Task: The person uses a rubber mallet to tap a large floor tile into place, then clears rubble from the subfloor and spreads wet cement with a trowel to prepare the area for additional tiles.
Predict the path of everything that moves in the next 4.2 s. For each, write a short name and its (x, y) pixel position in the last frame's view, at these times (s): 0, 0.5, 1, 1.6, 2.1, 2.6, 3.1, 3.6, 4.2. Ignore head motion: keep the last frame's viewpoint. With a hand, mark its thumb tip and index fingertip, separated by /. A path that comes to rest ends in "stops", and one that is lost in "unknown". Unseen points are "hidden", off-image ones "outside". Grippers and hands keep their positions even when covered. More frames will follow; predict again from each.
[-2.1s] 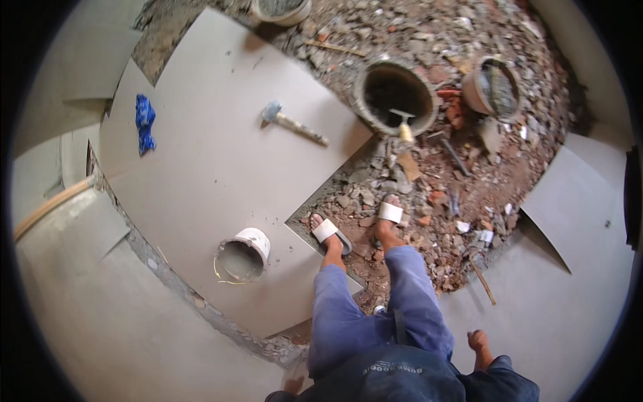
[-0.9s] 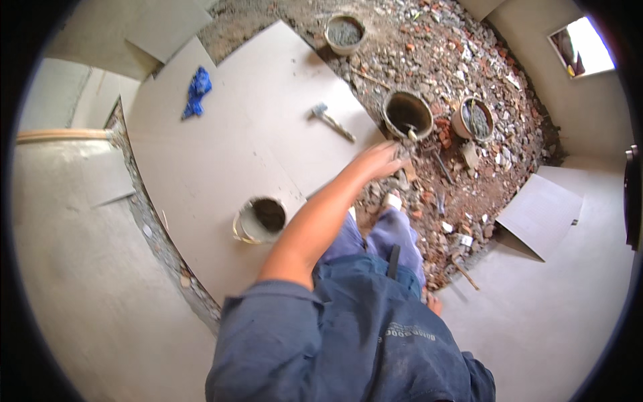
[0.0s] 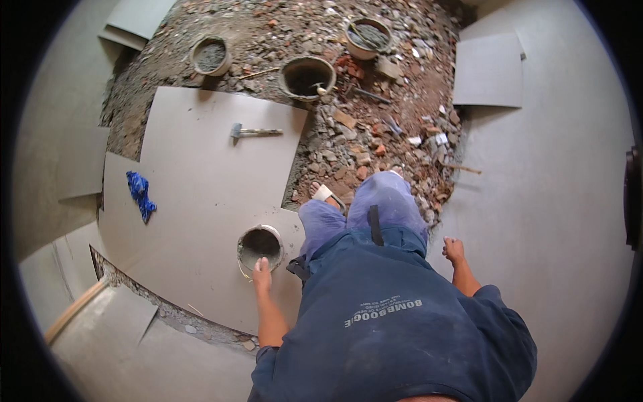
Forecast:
left hand: (264, 259)/(261, 259) (260, 252)/(255, 256) (331, 227)/(318, 229) (342, 214)/(332, 219) (329, 225)/(323, 229) (410, 178)/(404, 186) (423, 159)/(423, 171) (388, 98)/(377, 115) (459, 133)/(456, 141)
right hand: (445, 239)/(445, 245) (438, 260)/(437, 266) (471, 235)/(469, 243) (480, 226)/(477, 232) (481, 133)/(481, 140) unknown

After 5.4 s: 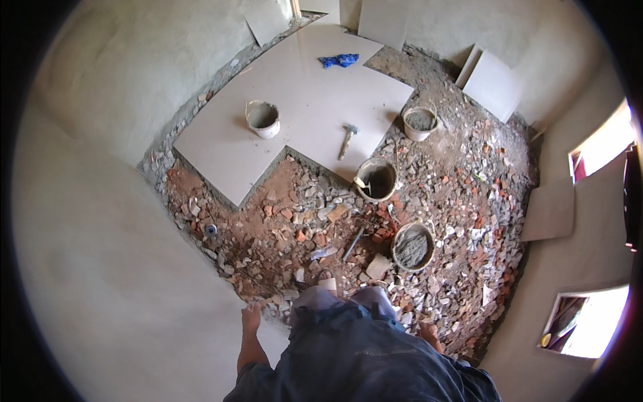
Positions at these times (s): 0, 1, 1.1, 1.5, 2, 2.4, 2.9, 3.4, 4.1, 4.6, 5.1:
left hand: (256, 302)/(255, 305) (313, 355)/(314, 362) (313, 352)/(314, 359) (313, 355)/(307, 355) (297, 352)/(295, 352) (267, 317)/(266, 318) (255, 300)/(254, 300) (256, 335)/(257, 337) (236, 289)/(234, 292) (256, 226)/(252, 228) (271, 214)/(264, 210)
right hand: (419, 322)/(419, 327) (462, 292)/(460, 299) (462, 293)/(460, 301) (460, 293)/(459, 300) (455, 295)/(456, 302) (442, 309)/(438, 316) (419, 340)/(422, 345) (416, 282)/(417, 289) (396, 309)/(395, 319) (336, 243)/(339, 247) (329, 217)/(336, 220)

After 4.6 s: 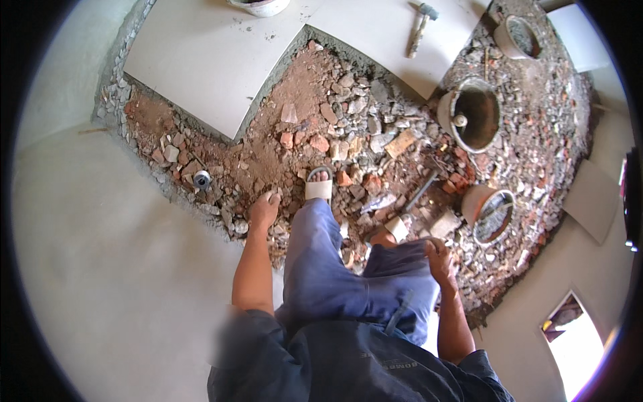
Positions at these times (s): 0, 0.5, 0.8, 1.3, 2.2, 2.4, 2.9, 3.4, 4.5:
pointed trowel with a wooden handle: (460, 122) (460, 122) (460, 122) (460, 122) (491, 127) (504, 129) (294, 141) (284, 141) (313, 155)
small orange brick fragment: (286, 141) (285, 138) (293, 130) (465, 241) hidden hidden hidden hidden hidden
left hand: (277, 194)/(269, 193) (291, 142)/(278, 136) (286, 126)/(281, 122) (451, 242)/(456, 235) (283, 145)/(278, 140) (275, 180)/(266, 177) (260, 191)/(250, 191) (266, 197)/(253, 199) (264, 193)/(249, 195)
right hand: (429, 246)/(428, 244) (418, 191)/(421, 187) (405, 221)/(408, 208) (417, 246)/(422, 231) (490, 141)/(497, 132) (493, 173)/(502, 162) (323, 165)/(326, 152) (314, 137)/(317, 126) (329, 144)/(343, 136)

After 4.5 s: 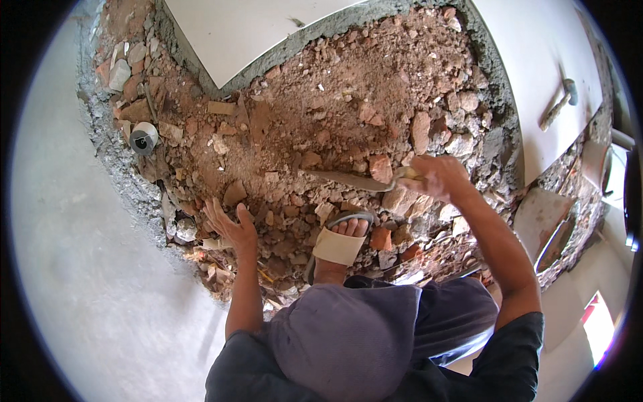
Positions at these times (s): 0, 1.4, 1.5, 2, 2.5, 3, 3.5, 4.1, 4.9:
pointed trowel with a wooden handle: (354, 181) (456, 73) (457, 94) (403, 184) (469, 214) (465, 201) (471, 231) (427, 223) (458, 267)
rough tan stone: (402, 236) (402, 236) (402, 236) (402, 236) (402, 236) (402, 236) (395, 243) (413, 203) (414, 192)
left hand: (240, 205)/(213, 199) (339, 178)/(326, 150) (358, 184)/(347, 155) (371, 183)/(371, 157) (390, 174)/(404, 155) (381, 167)/(397, 142) (393, 241)/(412, 226) (412, 200)/(399, 185) (410, 188)/(403, 173)
right hand: (398, 186)/(417, 178) (467, 124)/(468, 135) (458, 145)/(459, 150) (411, 231)/(414, 234) (443, 251)/(448, 247) (445, 246)/(443, 244) (446, 259)/(446, 262) (406, 255)/(414, 259) (443, 303)/(446, 303)

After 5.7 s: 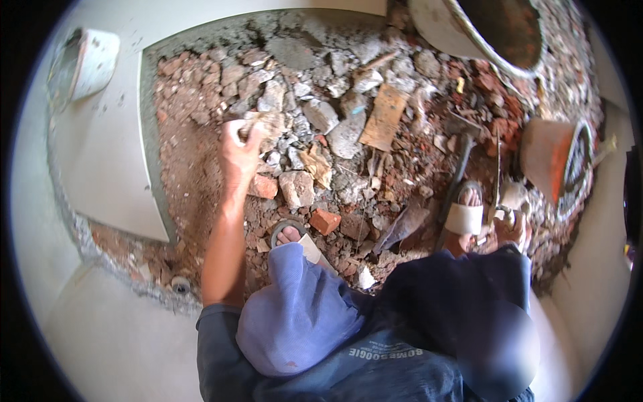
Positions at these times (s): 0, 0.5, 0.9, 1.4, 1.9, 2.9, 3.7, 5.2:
pointed trowel with a wooden handle: (498, 181) (420, 121) (403, 100) (393, 82) (392, 85) (229, 255) (214, 236) (211, 218)
rough tan stone: (263, 127) (256, 159) outside (342, 353) (360, 306) hidden hidden hidden
left hand: (259, 126)/(246, 125) (253, 175)/(237, 170) outside (411, 313)/(407, 315) (363, 302)/(354, 305) (303, 274)/(293, 283) (301, 276)/(291, 285) (300, 277)/(288, 287)
right hand: (496, 221)/(503, 214) (446, 161)/(452, 149) (426, 145)/(430, 134) (427, 132)/(429, 118) (431, 125)/(434, 105) (249, 248)/(250, 229) (258, 232)/(241, 222) (261, 212)/(267, 190)

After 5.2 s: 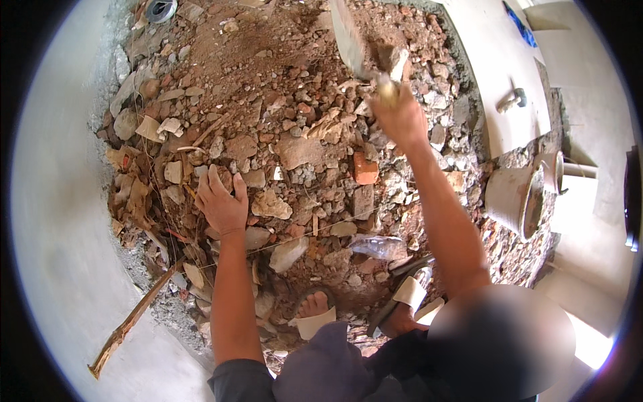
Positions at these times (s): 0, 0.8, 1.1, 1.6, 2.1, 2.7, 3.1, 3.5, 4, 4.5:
pointed trowel with a wooden handle: (350, 42) (413, 126) (337, 233) (239, 156) (218, 74) (309, 46) (392, 63) (385, 59) (362, 108) (409, 83)
rough tan stone: hidden (227, 169) (216, 212) (277, 329) (262, 307) (270, 201) (284, 115) hidden hidden hidden
left hand: (237, 175)/(211, 165) (244, 171)/(217, 158) (233, 215)/(202, 202) (290, 330)/(269, 322) (276, 311)/(252, 301) (322, 129)/(293, 103) (314, 136)/(287, 109) (307, 137)/(281, 111) (301, 138)/(276, 110) (304, 134)/(274, 108)
right hand: (378, 98)/(390, 103) (427, 182)/(433, 172) (378, 278)/(374, 258) (280, 184)/(288, 181) (256, 105)/(276, 102) (339, 75)/(338, 73) (417, 102)/(412, 119) (394, 101)/(391, 110) (382, 151)/(381, 156) (409, 122)/(417, 120)

